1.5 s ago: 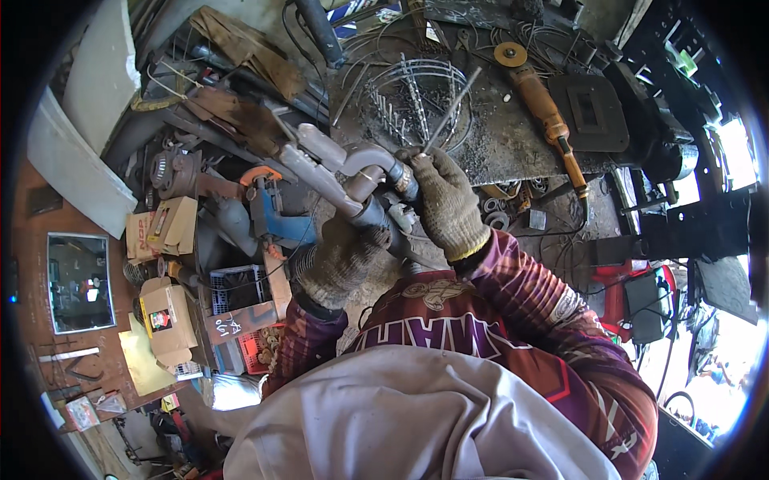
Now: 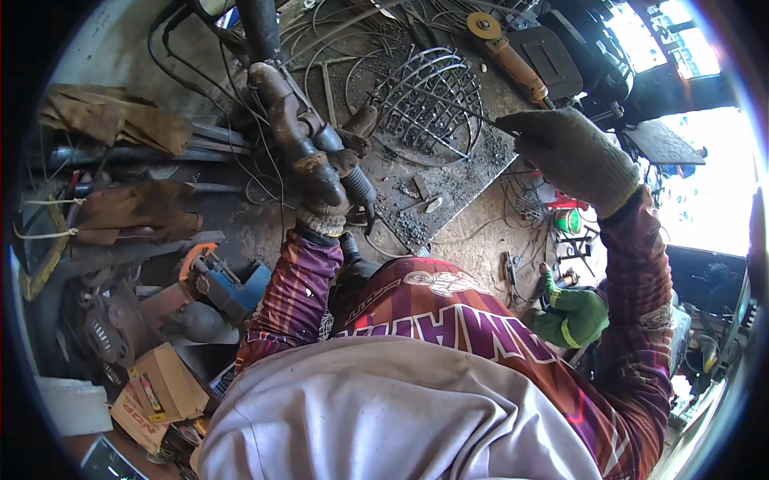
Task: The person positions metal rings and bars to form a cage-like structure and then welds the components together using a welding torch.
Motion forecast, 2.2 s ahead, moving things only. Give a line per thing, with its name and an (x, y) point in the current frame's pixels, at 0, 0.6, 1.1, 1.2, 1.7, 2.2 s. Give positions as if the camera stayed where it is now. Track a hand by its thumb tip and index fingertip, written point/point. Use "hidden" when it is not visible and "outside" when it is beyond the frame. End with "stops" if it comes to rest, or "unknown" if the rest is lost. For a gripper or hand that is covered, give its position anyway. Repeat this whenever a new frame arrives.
metal welding torch: (308, 148) (335, 140) (308, 152) (304, 150) (327, 136) (359, 132)
thin straight metal rod: (454, 106) (434, 98) (452, 87) (446, 89) (448, 97) (450, 108)
left hand: (334, 156)/(339, 154) (370, 188)/(370, 200) (358, 179)/(354, 184) (351, 179)/(346, 182) (357, 179)/(346, 170) (389, 168)/(367, 137)
right hand: (528, 139)/(504, 122) (493, 117)/(473, 105) (483, 150)/(475, 138) (479, 155)/(469, 140) (513, 140)/(490, 129) (510, 140)/(489, 123)

